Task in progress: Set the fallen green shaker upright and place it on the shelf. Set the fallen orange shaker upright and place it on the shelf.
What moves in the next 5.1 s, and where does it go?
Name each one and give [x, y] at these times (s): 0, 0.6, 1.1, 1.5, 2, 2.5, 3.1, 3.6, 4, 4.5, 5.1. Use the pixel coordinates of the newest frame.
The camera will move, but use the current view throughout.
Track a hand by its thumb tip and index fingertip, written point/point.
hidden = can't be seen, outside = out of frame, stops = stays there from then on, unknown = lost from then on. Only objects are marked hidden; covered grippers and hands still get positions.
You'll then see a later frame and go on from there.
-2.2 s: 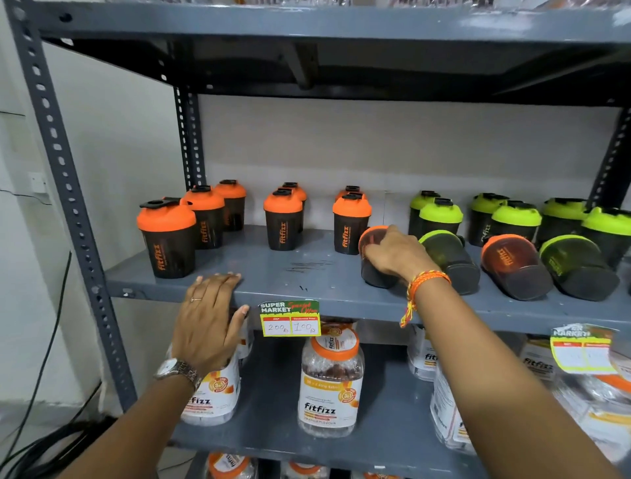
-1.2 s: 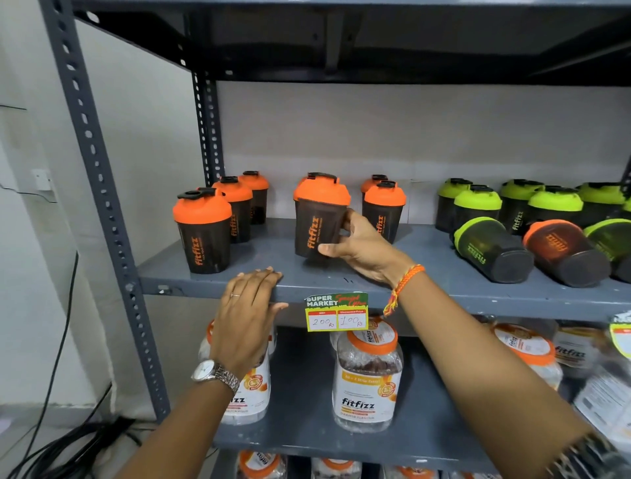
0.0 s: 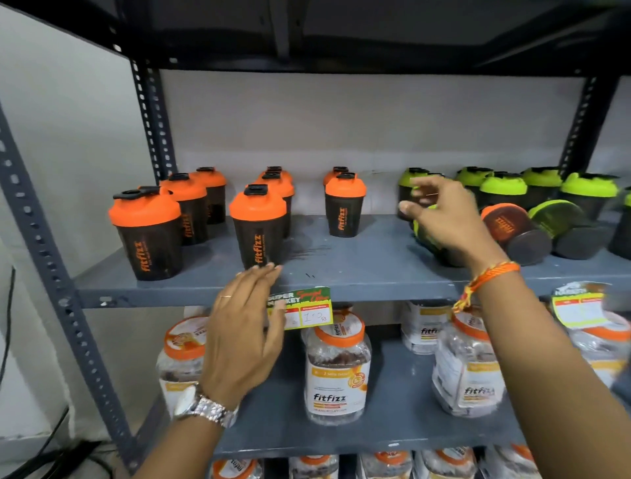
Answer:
black shaker with green lid: [440, 247] [447, 236] [460, 195] [450, 218] [453, 221] stops
black shaker with orange lid: [516, 233] [516, 233] [516, 233] [516, 233] [516, 233] [514, 232] [514, 225] [547, 135] [397, 180] [362, 217] [361, 222]
left hand: [277, 302]/[276, 269] [395, 315]/[382, 276] [389, 313]/[378, 275] [391, 313]/[380, 274] [393, 311]/[384, 274] [394, 311]/[385, 275] [397, 314]/[388, 276] [392, 314]/[380, 274] [390, 316]/[382, 275] [388, 319]/[382, 277] [387, 323]/[381, 277]
right hand: [400, 206]/[409, 185] [445, 220]/[464, 231] [471, 208]/[460, 201] [459, 240]/[457, 212] [464, 244]/[460, 214] [546, 206]/[553, 234] [540, 210]/[531, 224] [558, 159]/[539, 148] [405, 220]/[405, 180] [368, 251]/[366, 213] [370, 259]/[366, 214]

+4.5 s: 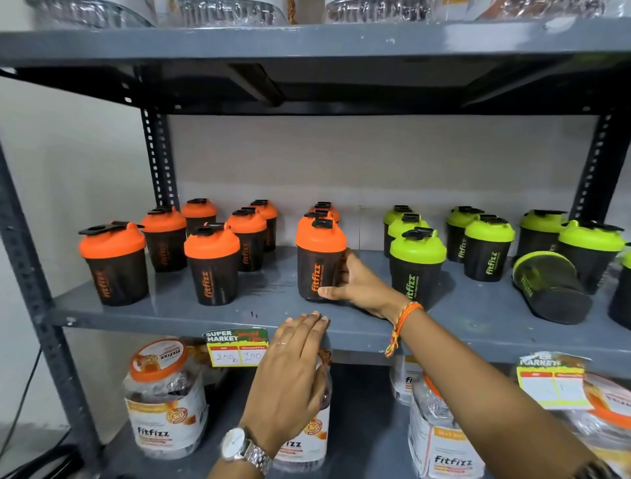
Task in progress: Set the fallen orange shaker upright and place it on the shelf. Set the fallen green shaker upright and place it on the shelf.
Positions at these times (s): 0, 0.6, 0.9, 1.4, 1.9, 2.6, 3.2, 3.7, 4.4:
black shaker with green lid: [416, 267] [416, 267] [416, 267] [416, 267] [416, 267] [416, 267] [416, 267] [431, 273] [430, 273]
black shaker with green lid: [551, 286] [551, 286] [551, 286] [559, 288] [559, 289] [537, 260] [522, 273] [530, 274] [527, 277]
left hand: [322, 370]/[324, 324] [322, 374]/[324, 324] [328, 376]/[325, 325] [405, 370]/[392, 324] [405, 362]/[392, 325] [407, 361]/[395, 325] [391, 313]/[373, 275] [425, 314]/[424, 275] [425, 315]/[425, 279]
right hand: [318, 295]/[326, 255] [319, 303]/[324, 256] [355, 308]/[355, 261] [554, 269]/[582, 267] [551, 279]/[581, 291] [542, 304]/[535, 267] [532, 321]/[519, 275] [542, 313]/[541, 277] [545, 318]/[534, 280]

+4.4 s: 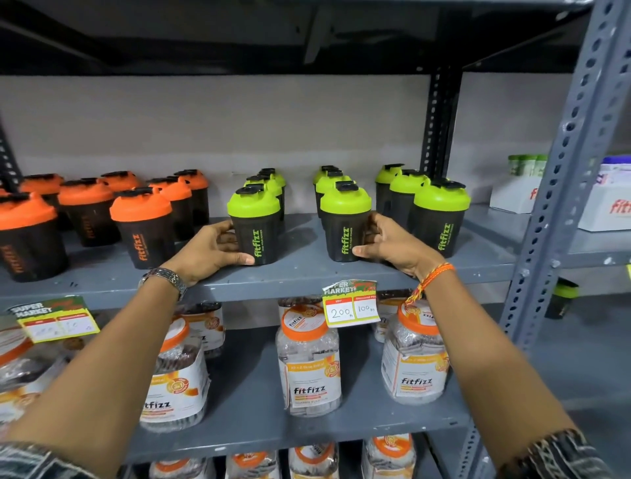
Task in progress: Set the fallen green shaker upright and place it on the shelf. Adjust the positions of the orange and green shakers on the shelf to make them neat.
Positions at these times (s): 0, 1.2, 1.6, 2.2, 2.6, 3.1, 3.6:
left hand: [252, 264]/[252, 231] [239, 274]/[224, 219] [68, 260]/[34, 252] [24, 283]/[19, 230] [30, 280]/[28, 233] [28, 280]/[38, 239] [28, 282]/[29, 241]
right hand: [355, 254]/[353, 224] [347, 259]/[376, 216] [246, 295]/[292, 230] [130, 277]/[162, 231] [137, 272]/[157, 234] [137, 273]/[159, 237] [137, 275]/[159, 239]

